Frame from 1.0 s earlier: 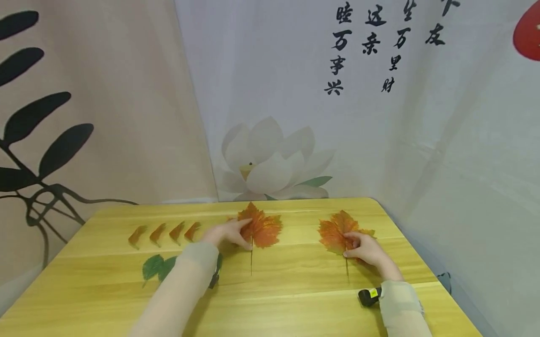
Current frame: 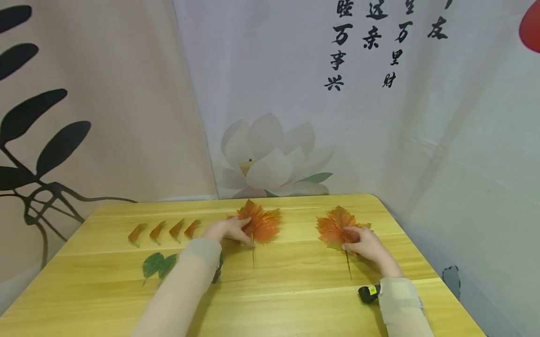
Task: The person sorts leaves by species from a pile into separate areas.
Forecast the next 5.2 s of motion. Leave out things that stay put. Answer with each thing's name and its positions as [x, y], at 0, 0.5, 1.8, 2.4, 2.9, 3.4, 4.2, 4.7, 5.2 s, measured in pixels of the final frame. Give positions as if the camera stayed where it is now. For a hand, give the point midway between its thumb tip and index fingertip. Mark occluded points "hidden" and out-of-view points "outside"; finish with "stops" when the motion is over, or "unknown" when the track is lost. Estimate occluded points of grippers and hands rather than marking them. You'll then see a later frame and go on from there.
large orange maple leaf: [339, 227] [340, 228] [335, 225] [333, 227] [334, 227] [335, 223] [326, 211] [315, 213] [309, 217]
right hand: [337, 236] [338, 236] [332, 238] [334, 241] [335, 239] [337, 235] [326, 225] [313, 226] [309, 228]

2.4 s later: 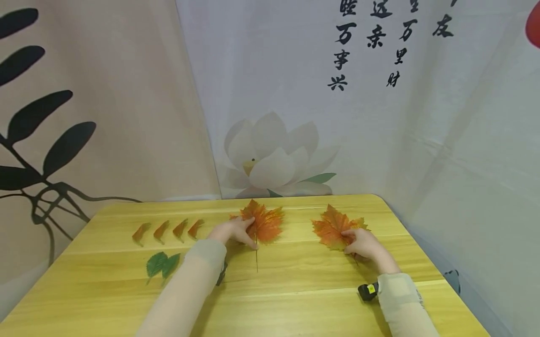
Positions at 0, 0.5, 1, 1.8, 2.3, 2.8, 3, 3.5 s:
large orange maple leaf: [337, 227] [337, 227] [338, 224] [330, 211] [318, 214] [312, 218] stops
right hand: [337, 241] [339, 240] [340, 236] [329, 225] [316, 226] [312, 228] [311, 229] [313, 233]

